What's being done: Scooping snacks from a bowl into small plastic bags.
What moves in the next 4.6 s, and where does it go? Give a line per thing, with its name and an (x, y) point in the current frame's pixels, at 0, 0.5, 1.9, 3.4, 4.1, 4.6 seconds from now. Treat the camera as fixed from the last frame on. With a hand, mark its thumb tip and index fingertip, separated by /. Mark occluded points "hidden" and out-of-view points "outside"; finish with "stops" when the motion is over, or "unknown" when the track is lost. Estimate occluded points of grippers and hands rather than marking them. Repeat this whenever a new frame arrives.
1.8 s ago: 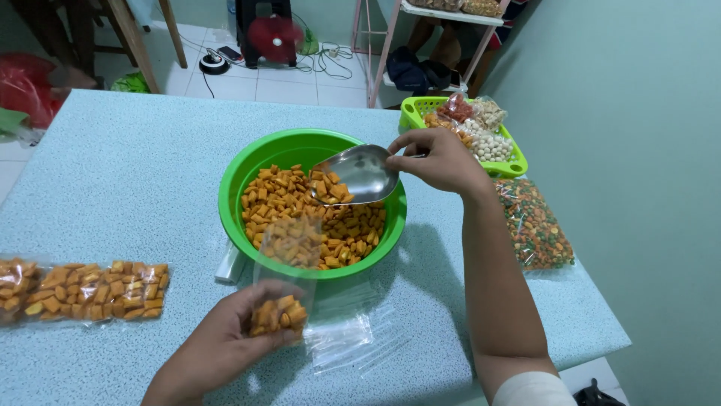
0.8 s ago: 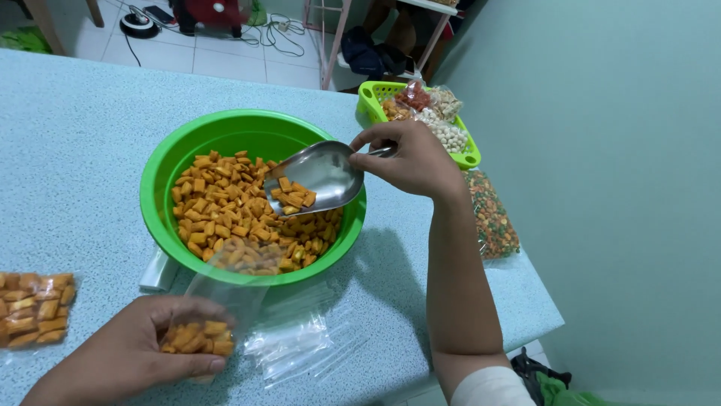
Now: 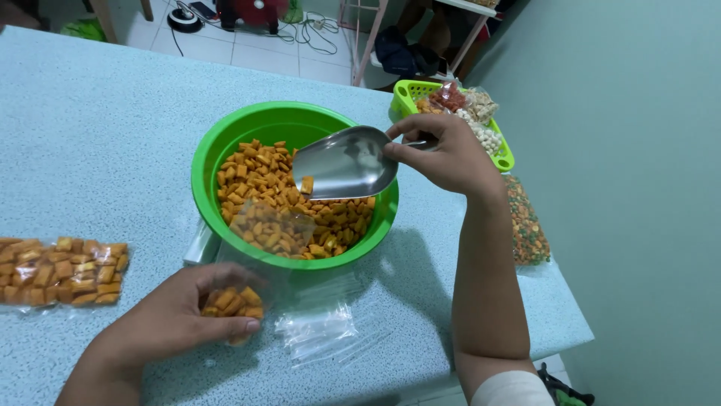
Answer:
metal scoop: (349, 164) (341, 180) (335, 178) (346, 167) stops
clear bag of orange snacks: (239, 291) (239, 292) (216, 235) (188, 185) (212, 190) (232, 211)
left hand: (257, 325)/(263, 292) (259, 332)/(269, 294) (248, 278)/(247, 228) (210, 208)/(198, 188) (232, 213)/(220, 197) (250, 243)/(239, 216)
right hand: (386, 147)/(383, 141) (386, 159)/(388, 144) (361, 164)/(368, 160) (305, 222)/(305, 113) (312, 226)/(309, 127) (293, 239)/(281, 135)

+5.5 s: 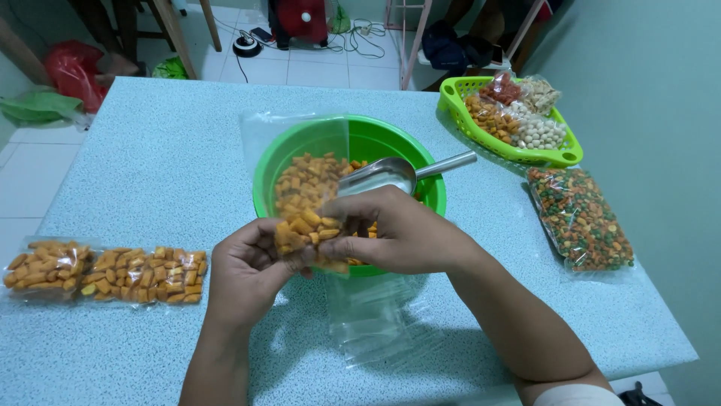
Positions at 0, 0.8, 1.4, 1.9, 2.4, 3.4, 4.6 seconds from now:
metal scoop: (385, 177) (385, 177) (385, 177) (385, 177) (385, 177) (379, 184) (379, 191)
clear bag of orange snacks: (308, 220) (313, 226) (314, 232) (309, 228) (319, 241) (297, 262) (292, 266)
left hand: (311, 255)/(301, 233) (287, 234)/(296, 217) (279, 229)/(291, 222) (266, 230)/(278, 224) (324, 279)/(315, 240) (296, 285)/(296, 247) (293, 288)/(294, 251)
right hand: (323, 247)/(314, 235) (327, 201)/(307, 208) (319, 212)/(307, 222) (337, 183)/(315, 209) (369, 188)/(367, 137) (394, 160)/(411, 147) (404, 173)/(406, 170)

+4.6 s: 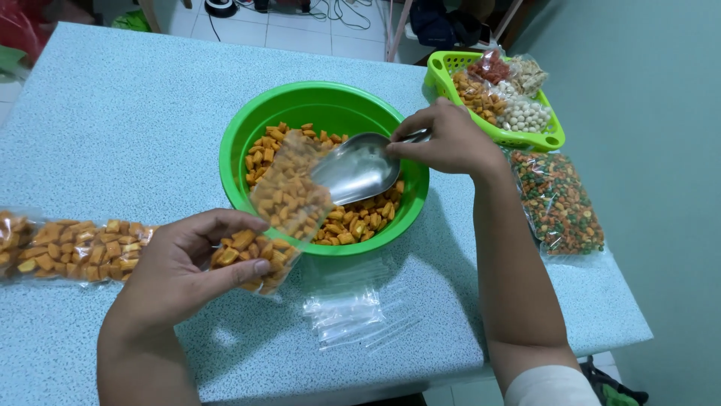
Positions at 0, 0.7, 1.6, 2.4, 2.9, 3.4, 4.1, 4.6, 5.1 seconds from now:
metal scoop: (360, 168) (357, 152) (370, 161) (364, 169) (358, 144) (346, 161) (349, 140) stops
clear bag of orange snacks: (264, 246) (266, 275) (270, 284) (276, 279) (245, 257) (253, 231) (301, 171) (284, 178) (285, 187)
left hand: (264, 269)/(266, 229) (266, 300)/(266, 265) (270, 307)/(273, 271) (273, 306)/(277, 269) (260, 290)/(262, 245) (255, 256)/(254, 221) (296, 220)/(280, 175) (280, 204)/(271, 174) (275, 197)/(267, 168)
right hand: (388, 149)/(389, 147) (392, 136)/(394, 134) (425, 152)/(440, 120) (423, 161)/(438, 126) (392, 130)/(400, 119) (360, 146)/(366, 112) (316, 200)/(296, 177) (297, 201)/(282, 183) (306, 168)/(285, 157)

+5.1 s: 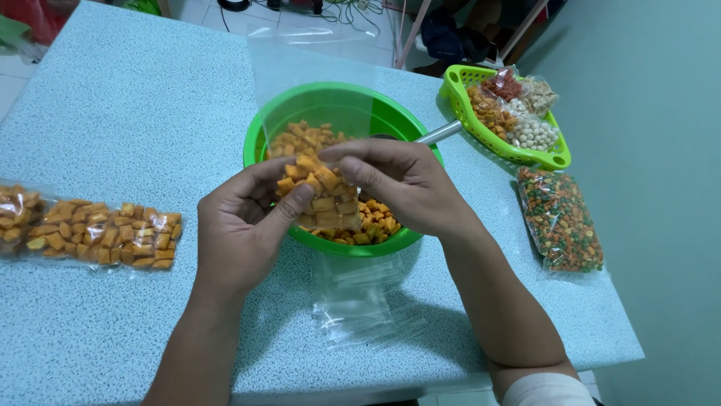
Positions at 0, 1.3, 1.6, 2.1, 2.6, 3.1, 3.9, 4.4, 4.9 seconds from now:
clear bag of orange snacks: (320, 183) (316, 208) (317, 228) (320, 196) (322, 170) (315, 167) (80, 221) (168, 262) (218, 244)
left hand: (308, 193)/(300, 163) (289, 209)/(288, 218) (281, 210)/(274, 218) (296, 197)/(251, 166) (322, 204)/(289, 152) (310, 196)/(289, 158) (73, 244)/(27, 217) (165, 278)/(141, 253) (216, 253)/(194, 233)
right hand: (346, 166)/(324, 153) (353, 188)/(382, 204) (349, 202)/(343, 163) (337, 207)/(328, 189) (339, 202)/(329, 172) (329, 196)/(318, 167) (408, 149)/(395, 129) (403, 151)/(393, 138) (405, 155)/(397, 142)

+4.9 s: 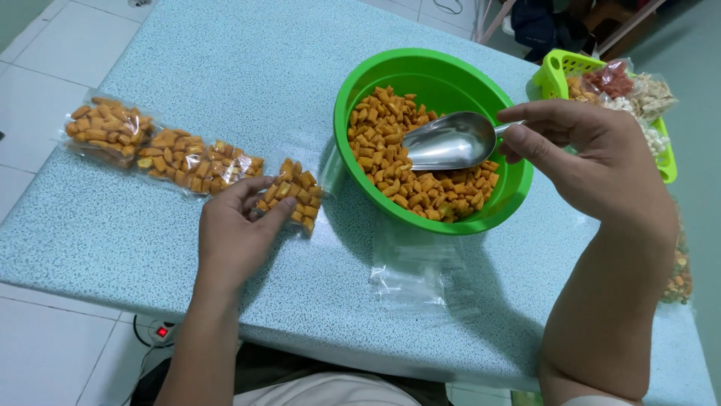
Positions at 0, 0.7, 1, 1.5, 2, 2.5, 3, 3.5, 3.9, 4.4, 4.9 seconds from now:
left hand: (292, 202)/(273, 181) (297, 213)/(271, 181) (307, 225)/(292, 199) (320, 199)/(327, 191) (311, 201)/(322, 200) (322, 183)/(319, 165) (372, 230)/(363, 204) (419, 294)/(418, 260) (411, 267)/(409, 260) (434, 248)/(436, 242) (445, 270)/(452, 254)
right hand: (510, 134)/(500, 120) (506, 144)/(498, 125) (504, 146)/(496, 129) (510, 163)/(508, 137) (544, 166)/(548, 167) (516, 176)/(523, 176) (533, 170)/(527, 168) (551, 169)/(540, 165) (558, 182)/(544, 180) (558, 187)/(545, 184) (564, 188)/(553, 180)

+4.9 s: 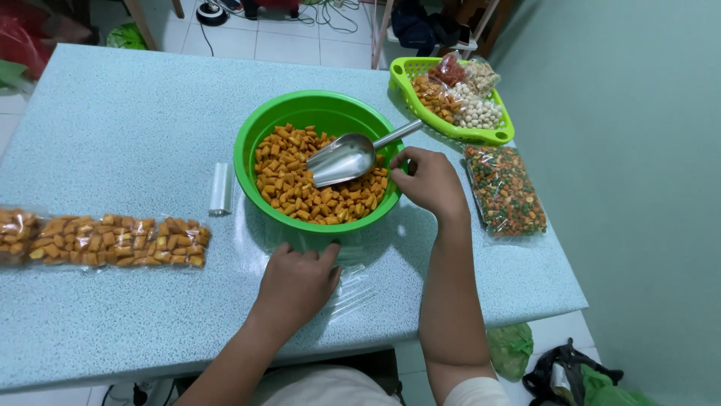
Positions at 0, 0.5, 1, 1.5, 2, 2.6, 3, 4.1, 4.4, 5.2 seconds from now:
empty clear plastic bag: hidden (344, 272) (317, 262) (318, 279) (294, 247) (289, 166) (296, 168) (273, 153) (272, 154) (256, 155)
left hand: (334, 266)/(335, 251) (335, 258)/(333, 261) (301, 252)/(301, 246) (292, 293)/(310, 276) (255, 258)/(253, 233) (227, 163)/(229, 155) (268, 137)/(284, 141) (282, 161)/(292, 164) (279, 170)/(273, 173) (239, 168)/(243, 175)
right hand: (398, 174)/(392, 169) (396, 176)/(391, 173) (394, 177)/(390, 176) (396, 176)/(391, 177) (368, 166)/(368, 144) (343, 144)/(339, 148) (288, 156)/(283, 142) (304, 108)/(308, 108) (302, 118)/(306, 115) (311, 128)/(318, 128)

